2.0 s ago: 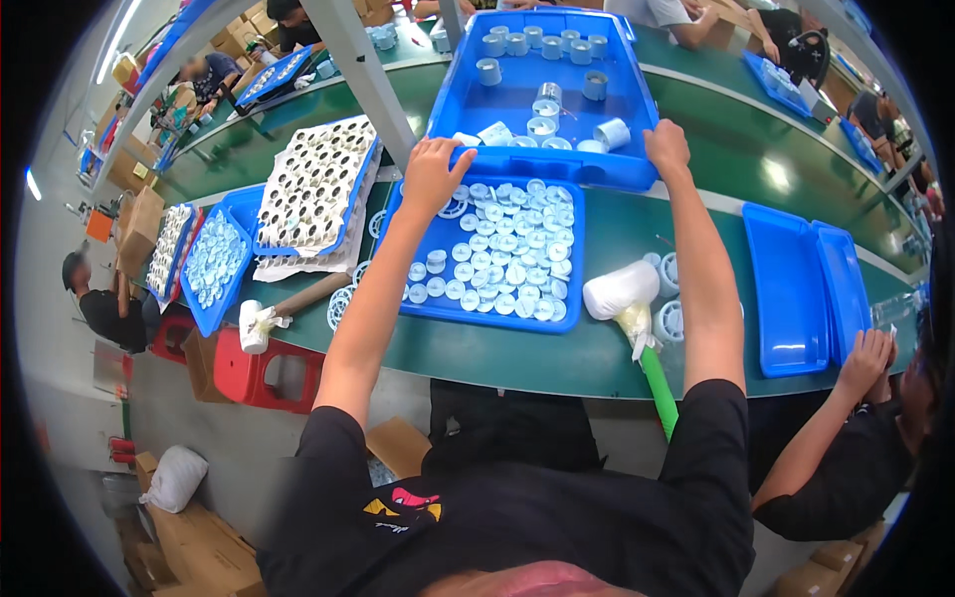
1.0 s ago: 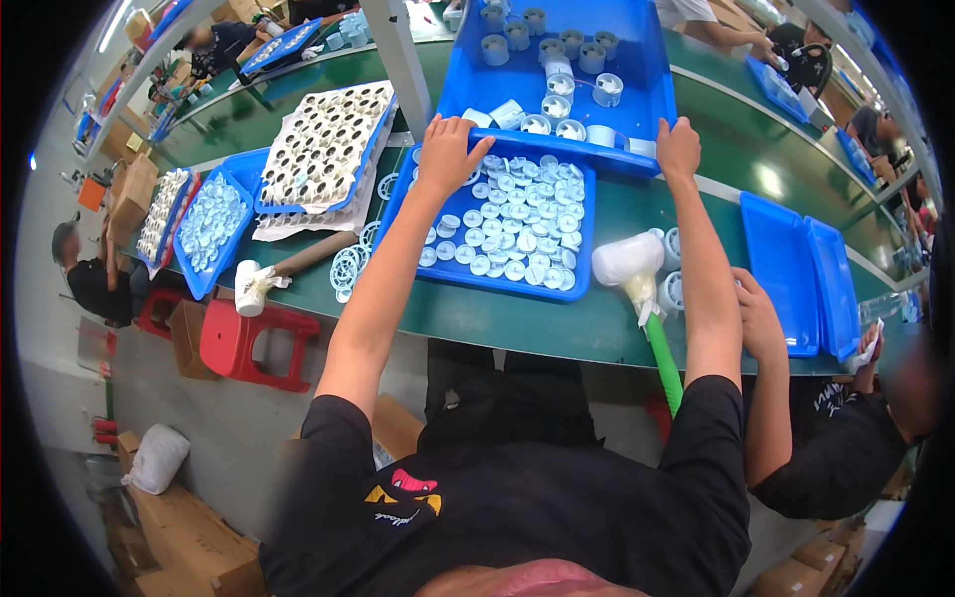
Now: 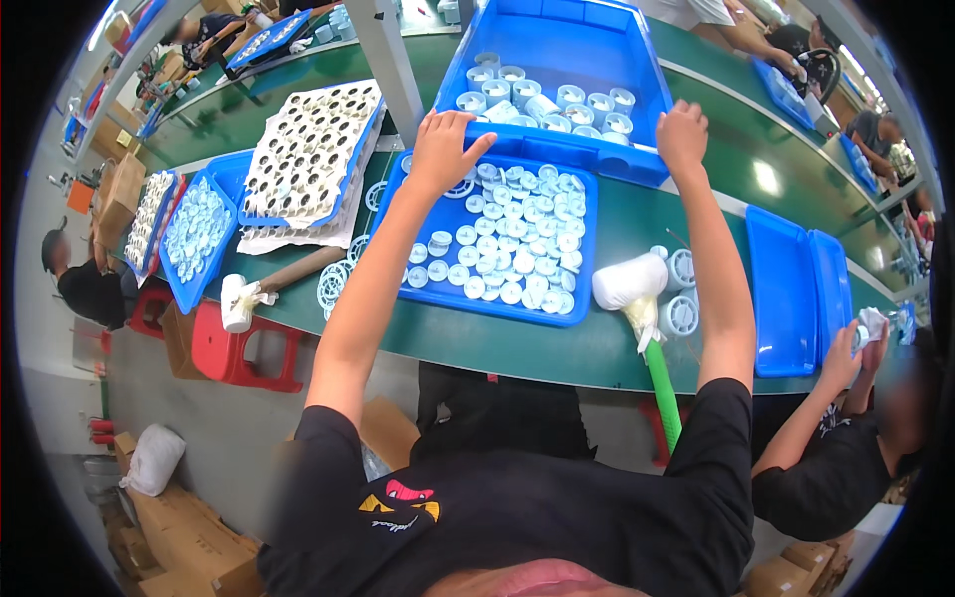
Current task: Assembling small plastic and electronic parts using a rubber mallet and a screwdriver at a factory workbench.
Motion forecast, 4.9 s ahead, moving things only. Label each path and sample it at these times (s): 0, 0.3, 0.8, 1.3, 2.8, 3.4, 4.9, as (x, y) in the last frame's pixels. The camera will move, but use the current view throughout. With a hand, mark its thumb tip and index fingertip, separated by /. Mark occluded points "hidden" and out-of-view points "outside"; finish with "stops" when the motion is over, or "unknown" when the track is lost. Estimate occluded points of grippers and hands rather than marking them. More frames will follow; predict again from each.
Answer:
deep blue plastic bin: (555, 87) (575, 143) stops
blue tray of white discs: (495, 239) (495, 239) (495, 239) (495, 239) (495, 239) (495, 239) (466, 307)
left hand: (491, 137)/(472, 118) (468, 205)/(455, 170) (392, 363)/(392, 357) (406, 366)/(402, 358) (464, 371)/(400, 307) (523, 363)/(490, 291) (462, 410)/(454, 398)
right hand: (667, 118)/(679, 115) (611, 114)/(600, 98) (584, 109)/(577, 99) (609, 86)/(605, 74) (450, 347)/(448, 313) (521, 325)/(523, 291) (639, 313)/(622, 288)

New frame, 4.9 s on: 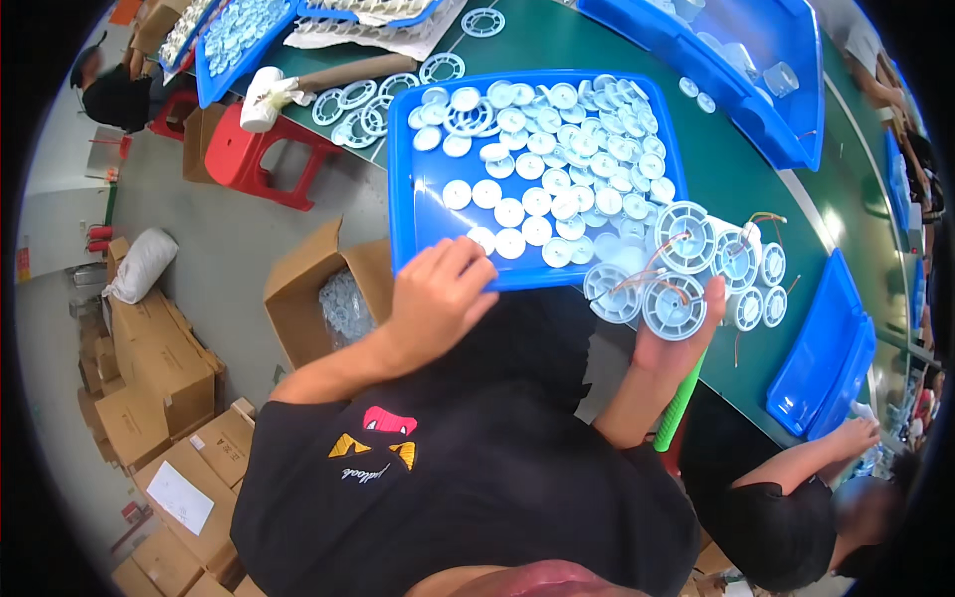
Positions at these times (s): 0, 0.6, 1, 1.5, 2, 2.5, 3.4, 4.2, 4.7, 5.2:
blue tray of white discs: (534, 179) (548, 146) (550, 146) (523, 100) (518, 119) stops
green-handled mallet with white wrapped head: (701, 336) (701, 336) (701, 336) (701, 336) (701, 336) (701, 336) (720, 288) (766, 286) stops
pale blue cylindrical motor housing: (613, 290) (623, 277) (611, 265) (616, 193) (615, 230) (615, 230) (615, 230) (638, 262) (635, 265) (625, 273)
pale blue cylindrical motor housing: (673, 304) (677, 292) (662, 260) (662, 166) (659, 173) (674, 221) stops
pale blue cylindrical motor housing: (683, 237) (684, 233) (660, 210) (652, 136) (645, 154) stops
pale blue cylindrical motor housing: (733, 258) (723, 255) (699, 218) (700, 144) (700, 120) (716, 157) stops
left hand: (485, 293)/(485, 278) (595, 266)/(608, 223) (522, 297)/(517, 275) (567, 243)/(550, 222) (364, 162)/(334, 138) (457, 262)/(448, 233) (608, 241)/(612, 196) (619, 292)/(633, 222) (625, 283)/(645, 221) (617, 291)/(625, 264)
right hand: (718, 283)/(708, 246) (717, 277)/(697, 242) (694, 230)/(679, 209) (683, 134)/(672, 135) (699, 129)/(703, 141) (729, 151)/(758, 165) (680, 332)/(717, 316) (619, 271)/(650, 242) (676, 271)/(676, 266) (678, 283)/(675, 278)

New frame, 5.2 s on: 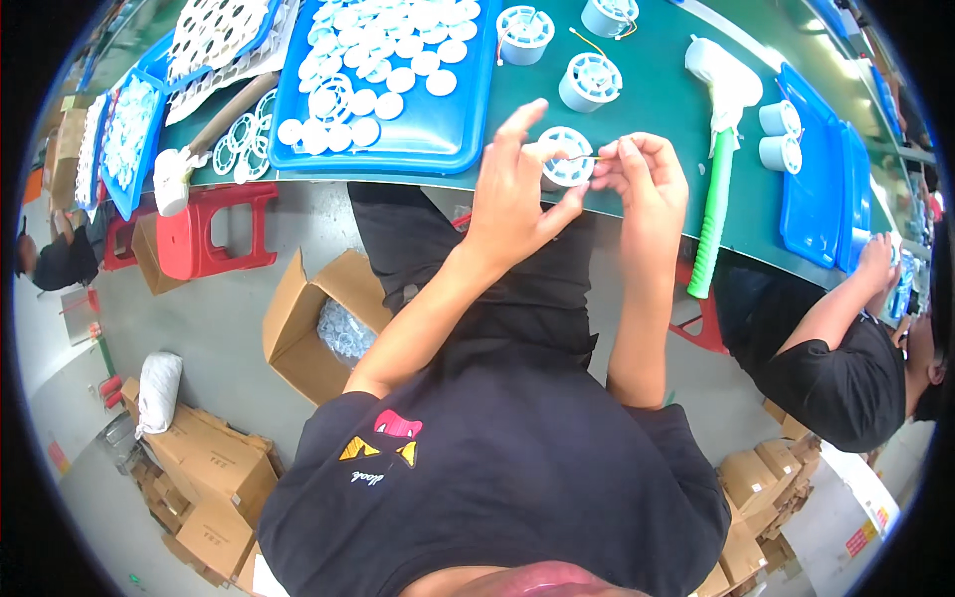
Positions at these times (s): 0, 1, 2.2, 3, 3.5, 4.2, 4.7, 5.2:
pale blue cylindrical motor housing: (564, 158) (579, 164) (584, 150) (588, 172) (586, 174) (589, 174) (592, 175) (602, 167)
left hand: (569, 183)/(558, 149) (594, 185)/(573, 133) (600, 184)/(595, 154) (596, 195)/(567, 151) (582, 188)/(566, 152) (582, 183)/(564, 147) (603, 191)/(569, 143) (626, 197)/(589, 135)
right hand: (626, 144)/(622, 141) (553, 65)/(554, 65) (354, 107)/(352, 90) (564, 183)/(598, 144) (567, 181)/(600, 143) (564, 178)/(599, 150) (569, 177)/(606, 150) (704, 140)/(743, 139)

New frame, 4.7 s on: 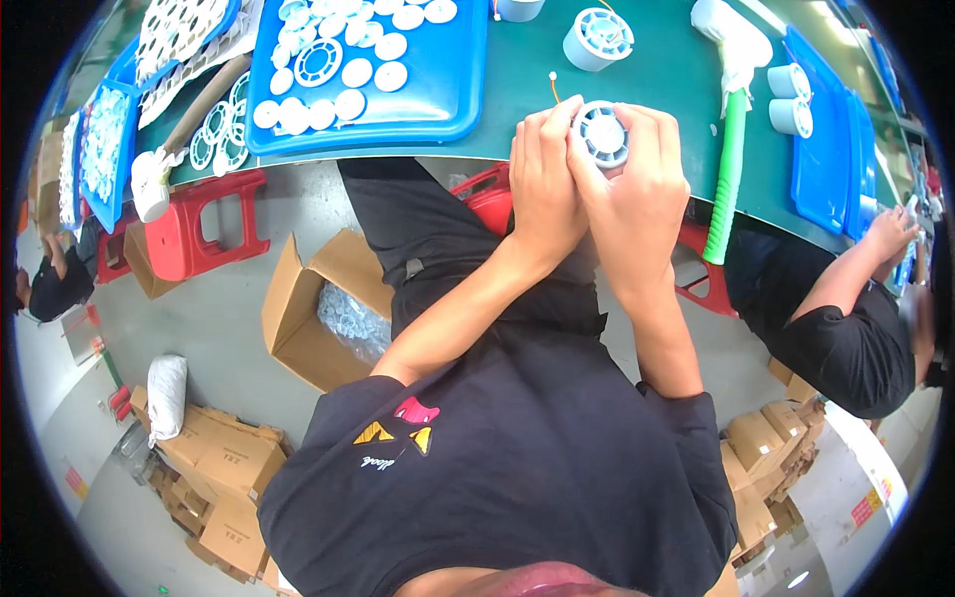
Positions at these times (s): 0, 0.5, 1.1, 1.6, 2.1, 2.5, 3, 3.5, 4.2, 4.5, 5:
green-handled mallet with white wrapped head: (734, 78) (738, 76) (817, 189) (745, 177) (736, 199) (755, 183) (734, 112) (679, 217) (710, 127) (725, 128) (725, 128)
pale blue cylindrical motor housing: (601, 137) (612, 128) (612, 130) (613, 130) (630, 128) (631, 125) (641, 126) (680, 100) (733, 66) stops
pale blue cylindrical motor housing: (598, 39) (598, 39) (598, 39) (598, 39) (598, 39) (598, 39) (598, 39) (598, 39) (599, 82) (574, 97) (590, 112)
pale blue slotted plastic ring: (603, 133) (616, 126) (617, 128) (618, 128) (632, 127) (635, 123) (645, 124) (685, 98) (738, 64) stops
left hand: (612, 154)/(575, 103) (637, 160)/(597, 95) (637, 161)/(603, 95) (621, 164)/(595, 69) (647, 165)/(628, 75) (643, 163)/(632, 68) (643, 162)/(627, 67) (560, 125)/(565, 90) (622, 114)/(601, 26) (599, 122)/(522, 25) (600, 142)/(598, 80)
right hand: (577, 140)/(616, 111) (715, 101)/(755, 102) (767, 172)/(779, 157) (713, 191)/(730, 174) (713, 212)/(731, 188) (738, 202)/(749, 174) (749, 148)/(746, 104) (673, 263)/(675, 229) (722, 153)/(744, 142) (567, 73)/(568, 56) (598, 11)/outside

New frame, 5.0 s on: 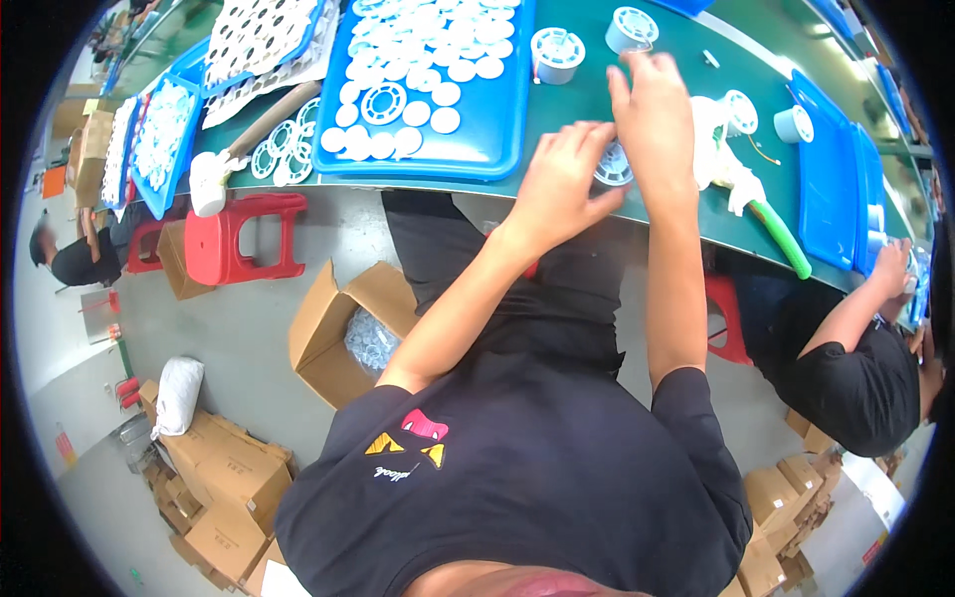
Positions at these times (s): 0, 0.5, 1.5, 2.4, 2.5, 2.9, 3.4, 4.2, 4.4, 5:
green-handled mallet with white wrapped head: (728, 170) (728, 170) (728, 170) (728, 170) (728, 170) (728, 170) (728, 170) (734, 173) (729, 199) (756, 226)
pale blue slotted plastic ring: (384, 103) (384, 103) (371, 108) (614, 158) (615, 155) (620, 159) (618, 157) (619, 159) (621, 160) (633, 155)
left hand: (620, 189)/(618, 133) (627, 194)/(622, 133) (626, 183)/(609, 131) (612, 189)/(597, 148) (615, 185)/(596, 146) (618, 188)/(596, 149) (621, 184)/(593, 145) (642, 186)/(608, 132) (631, 196)/(606, 136) (635, 190)/(622, 118)
right hand: (618, 70)/(624, 59) (443, 178)/(452, 152) (400, 122)/(387, 104) (592, 166)/(622, 134) (595, 170)/(628, 135) (605, 178)/(637, 138) (602, 177)/(634, 141) (724, 193)/(733, 192) (721, 222)/(708, 237) (742, 243)/(719, 247)

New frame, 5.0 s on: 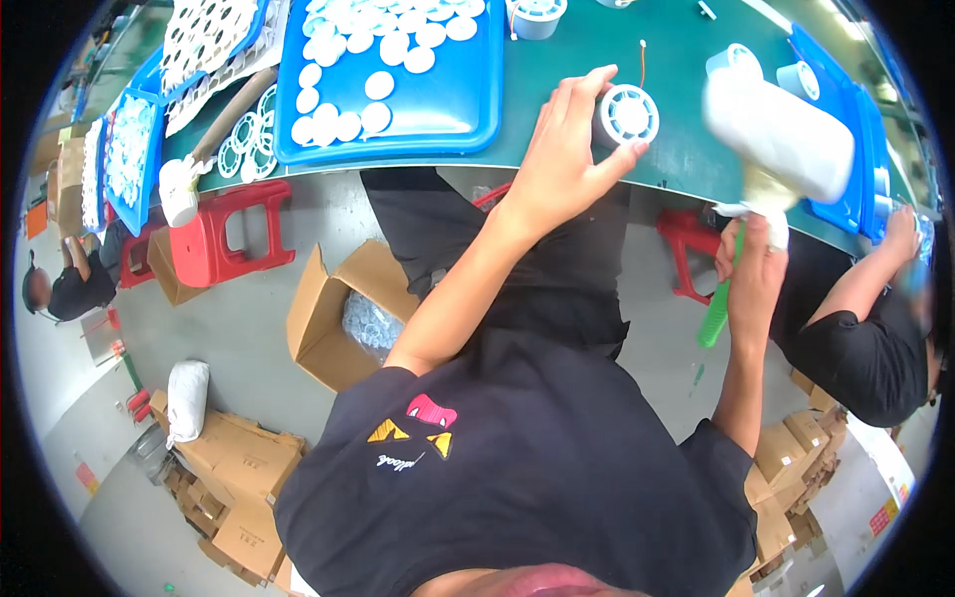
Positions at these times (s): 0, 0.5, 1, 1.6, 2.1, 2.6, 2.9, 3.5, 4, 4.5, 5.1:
green-handled mallet with white wrapped head: (767, 191) (742, 173) (764, 140) (728, 97) (726, 158) stops
pale blue cylindrical motor housing: (625, 118) (630, 115) (650, 123) (752, 138) stops
pale blue cylindrical motor housing: (537, 16) (537, 16) (537, 16) (537, 16) (540, 12) (592, 46) (587, 89) (591, 91) (614, 93) (622, 92) (625, 92)
pale blue slotted plastic ring: (630, 115) (636, 112) (657, 119) (758, 136) stops
left hand: (634, 153)/(614, 74) (634, 140)/(612, 60) (656, 151)/(627, 67) (586, 129)/(572, 74) (600, 64)/(519, 7) (597, 52)/outside (606, 115)/(559, 29) (612, 117)/(576, 49) (629, 121)/(603, 63) (636, 119)/(609, 63) (642, 122)/(614, 61)
right hand: (752, 209)/(727, 213) (735, 199)/(725, 210) (767, 164)/(757, 179) (733, 137)/(738, 124) (742, 196)/(757, 165) (569, 38)/(565, 23) (599, 29)/(592, 24) (573, 15)/(574, 13) (252, 227)/(212, 167) (244, 172)/(239, 135) (256, 160)/(246, 143)

